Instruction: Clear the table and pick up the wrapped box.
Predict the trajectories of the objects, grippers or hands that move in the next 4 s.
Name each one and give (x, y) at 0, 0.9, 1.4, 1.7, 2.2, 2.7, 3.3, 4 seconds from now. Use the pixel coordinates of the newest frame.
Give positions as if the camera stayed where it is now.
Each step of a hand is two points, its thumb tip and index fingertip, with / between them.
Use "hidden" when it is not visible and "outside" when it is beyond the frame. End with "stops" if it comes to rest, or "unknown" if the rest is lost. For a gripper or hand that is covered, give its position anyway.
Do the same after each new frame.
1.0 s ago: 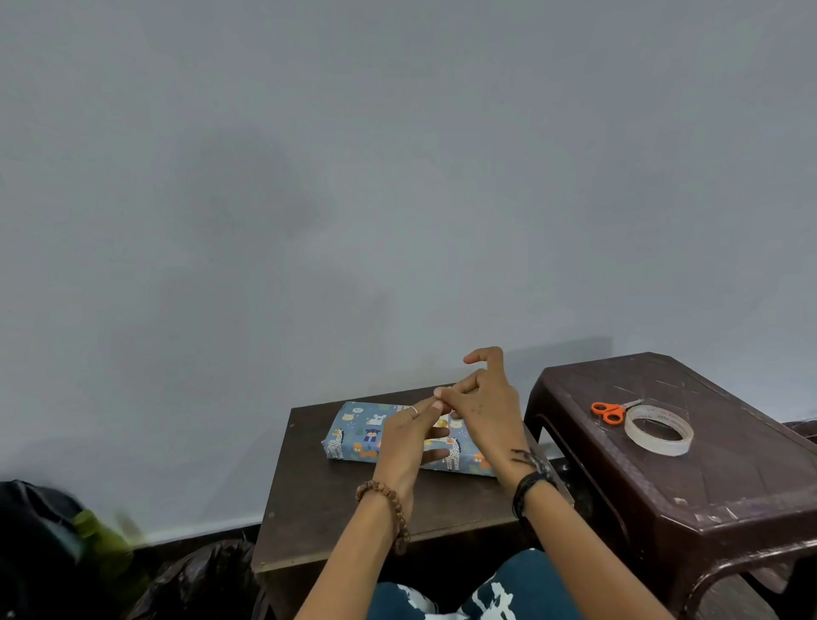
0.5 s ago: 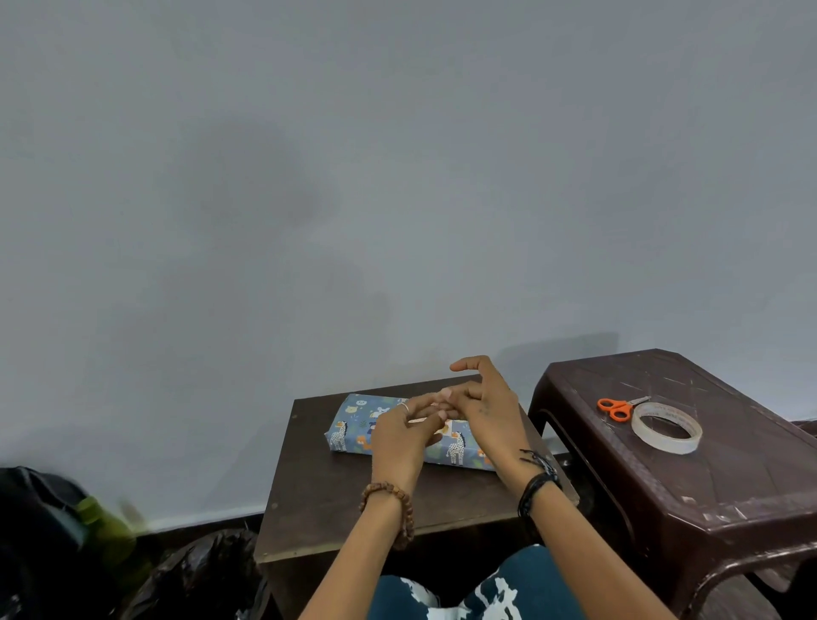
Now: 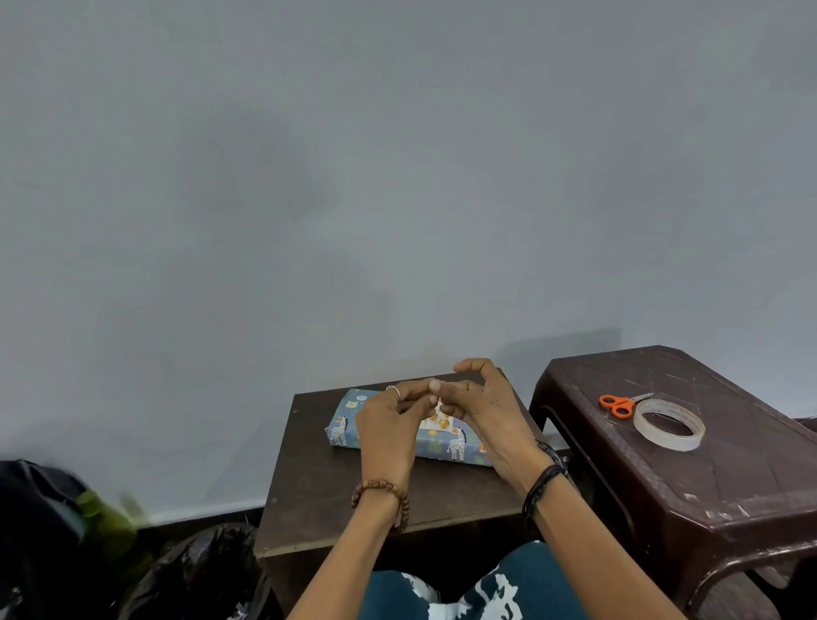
small scrap of tape: (435, 394) (426, 391) (422, 405) (402, 406) (321, 438) (203, 530) (199, 568) hidden
left hand: (432, 393)/(436, 382) (423, 392)/(427, 389) (421, 398)/(421, 405) (399, 406)/(399, 390) (322, 438)/(315, 446) (206, 538)/(202, 534) (184, 579)/(184, 567) (184, 581)/(181, 568)
right hand: (430, 382)/(450, 366) (427, 388)/(427, 380) (423, 394)/(453, 371) (428, 391)/(454, 373) (343, 440)/(354, 425) (264, 483)/(253, 486) (218, 510)/(207, 517) (218, 509)/(207, 513)

